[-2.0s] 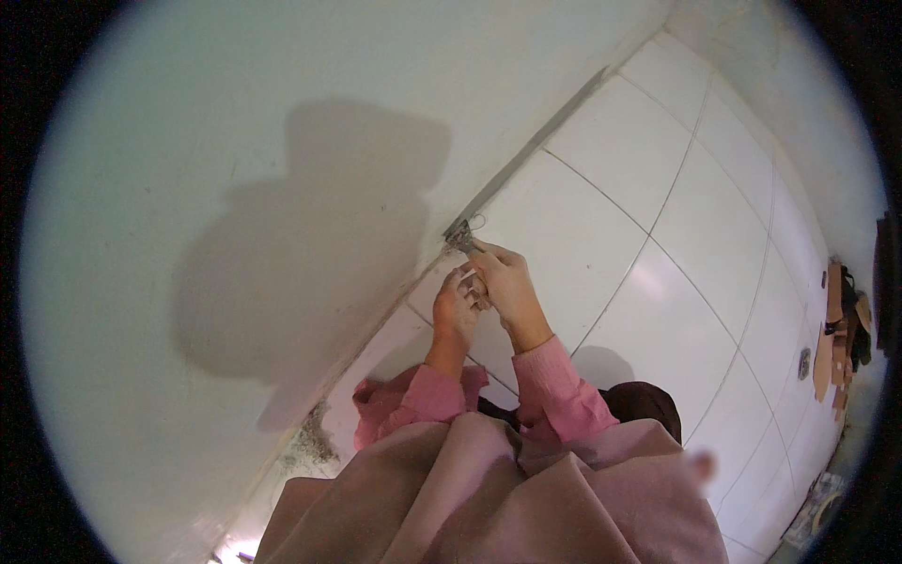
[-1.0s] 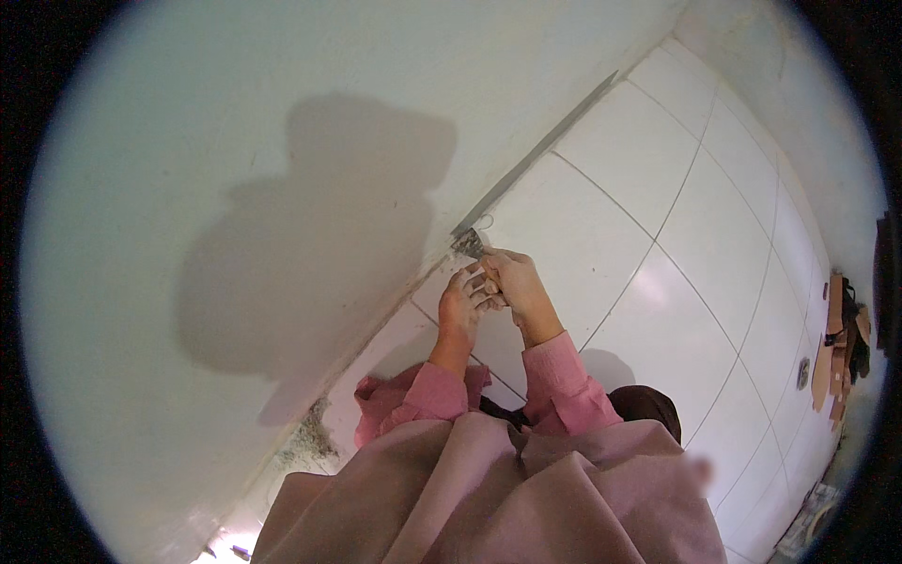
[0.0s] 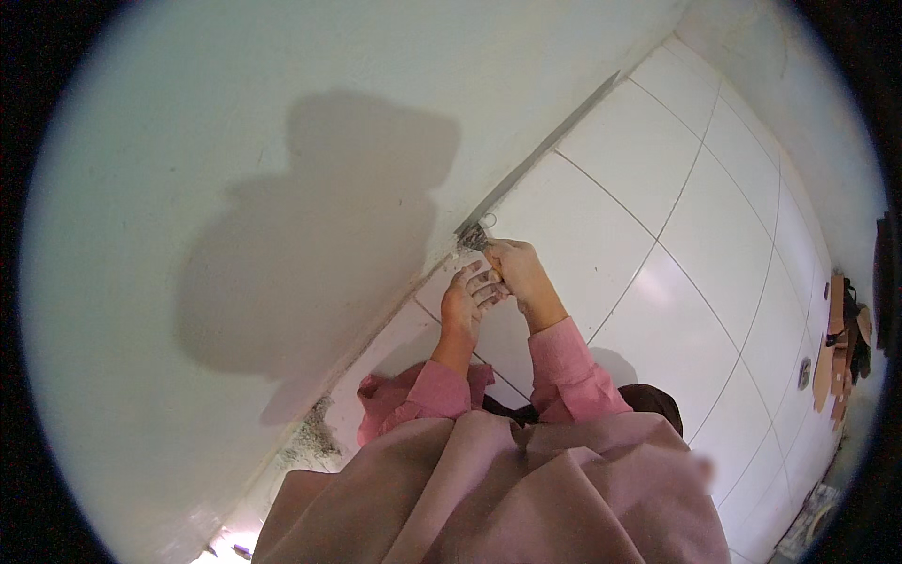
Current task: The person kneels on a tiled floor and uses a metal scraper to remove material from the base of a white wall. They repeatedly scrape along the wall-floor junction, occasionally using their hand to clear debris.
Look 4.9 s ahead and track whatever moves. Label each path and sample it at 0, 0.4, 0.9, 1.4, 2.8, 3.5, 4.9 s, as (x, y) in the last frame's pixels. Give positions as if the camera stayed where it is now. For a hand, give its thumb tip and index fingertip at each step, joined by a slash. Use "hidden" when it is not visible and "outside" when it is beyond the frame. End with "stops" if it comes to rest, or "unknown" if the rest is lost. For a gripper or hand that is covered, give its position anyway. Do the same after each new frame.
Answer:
metal scraper with wooden handle: (485, 248) (547, 251) (582, 287) (572, 274) (500, 289) (470, 261) (448, 287)
left hand: (462, 269)/(479, 264) (457, 271)/(468, 266) (415, 265)/(432, 223) (458, 268)/(472, 235) (431, 289)/(434, 281) (442, 284)/(441, 274) (442, 287)/(452, 289)
right hand: (486, 249)/(482, 263) (555, 262)/(545, 250) (596, 290)/(574, 276) (576, 284)/(564, 271) (502, 297)/(492, 292) (473, 265)/(465, 267) (453, 303)/(452, 295)

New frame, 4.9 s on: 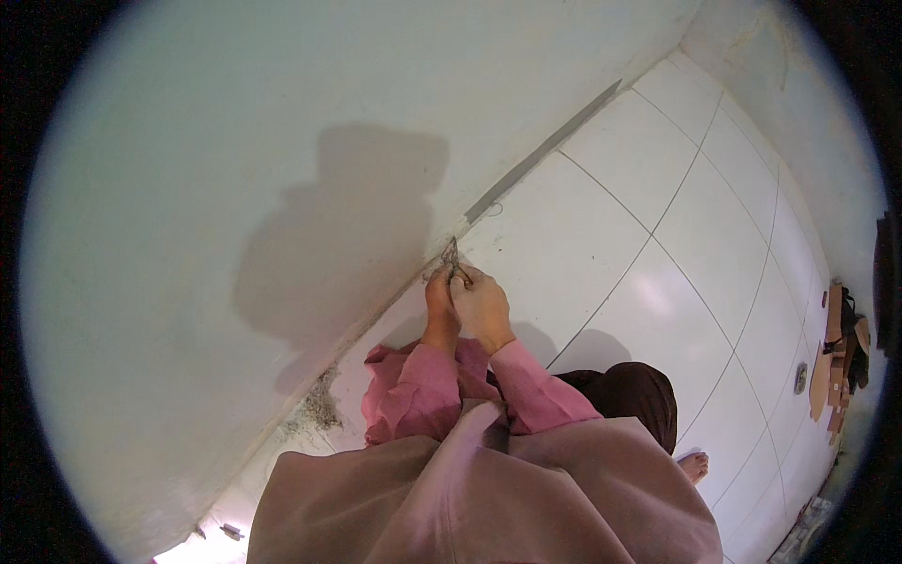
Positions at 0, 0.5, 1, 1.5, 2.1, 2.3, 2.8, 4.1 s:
metal scraper with wooden handle: (455, 264) (456, 262) (459, 263) (481, 240) (489, 233) (491, 232) (485, 236) (470, 251)
left hand: (449, 270)/(458, 272) (443, 270)/(454, 270) (443, 268)/(455, 265) (444, 265)/(454, 262) (447, 265)/(456, 262) (448, 265)/(457, 262) (446, 265)/(458, 261) (451, 262)/(459, 253)
right hand: (459, 277)/(458, 273) (458, 277)/(459, 270) (462, 275)/(461, 269) (485, 244)/(480, 245) (488, 235)/(486, 241) (490, 233)/(487, 238) (486, 243)/(489, 236) (474, 263)/(473, 259)

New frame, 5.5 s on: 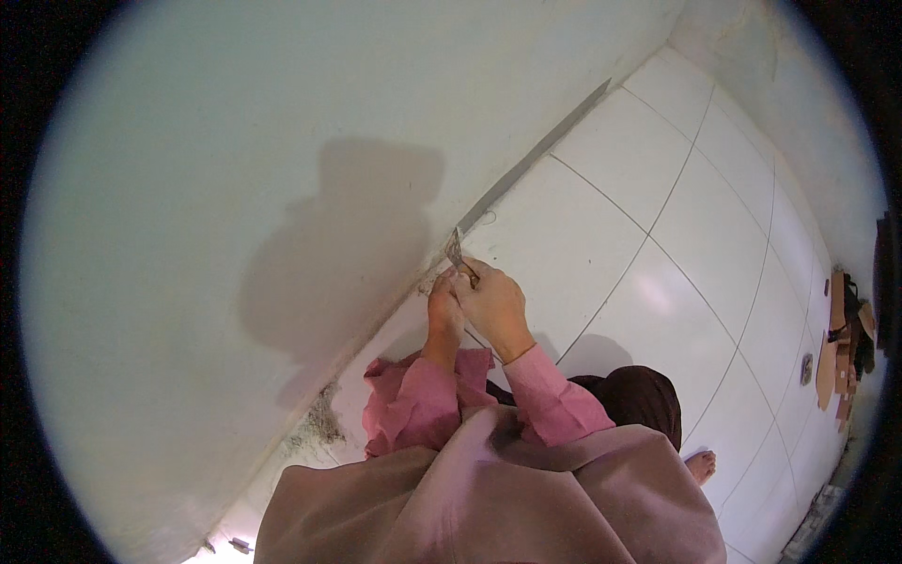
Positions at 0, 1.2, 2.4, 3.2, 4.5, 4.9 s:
metal scraper with wooden handle: (459, 261) (469, 257) (486, 261) (461, 265) (458, 262) (456, 259)
left hand: (448, 275)/(456, 264) (448, 273)/(455, 264) (465, 248)/(479, 244) (458, 255)/(466, 263) stops
right hand: (464, 276)/(468, 262) (473, 267)/(477, 259) (488, 282)/(491, 258) (467, 284)/(466, 264) (455, 282)/(470, 258) (458, 282)/(468, 256)

